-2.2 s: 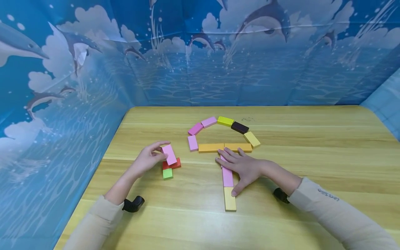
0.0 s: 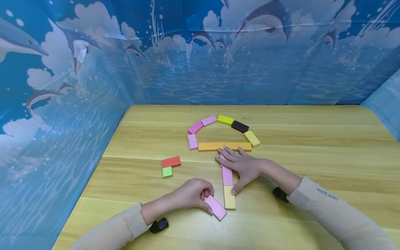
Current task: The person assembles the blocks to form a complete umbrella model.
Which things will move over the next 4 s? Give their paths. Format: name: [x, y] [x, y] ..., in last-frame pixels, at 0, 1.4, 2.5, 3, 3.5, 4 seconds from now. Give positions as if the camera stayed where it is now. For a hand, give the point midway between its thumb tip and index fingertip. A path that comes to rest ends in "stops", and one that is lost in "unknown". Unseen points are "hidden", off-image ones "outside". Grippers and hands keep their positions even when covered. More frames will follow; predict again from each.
left hand: [218, 205] [190, 165] [170, 162] stops

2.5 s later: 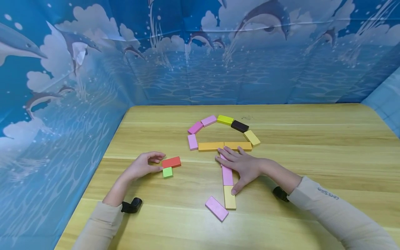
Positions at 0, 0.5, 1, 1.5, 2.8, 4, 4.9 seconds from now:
red rectangular block: [171, 162] [171, 162] [172, 161] [171, 160] [176, 162] [199, 188] [202, 193]
left hand: [170, 162] [171, 164] [173, 163] [173, 161] [178, 162] [202, 183] [208, 186]

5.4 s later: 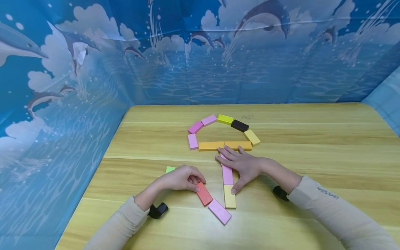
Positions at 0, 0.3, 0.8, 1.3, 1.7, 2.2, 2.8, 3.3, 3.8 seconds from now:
small green square block: [171, 169] [171, 169] [171, 169] [171, 169] [171, 169] [171, 171] [187, 171] [192, 174] hidden
left hand: [209, 187] [208, 186] [201, 180] [185, 169] [175, 168] [177, 171] [193, 174] [198, 174] unknown

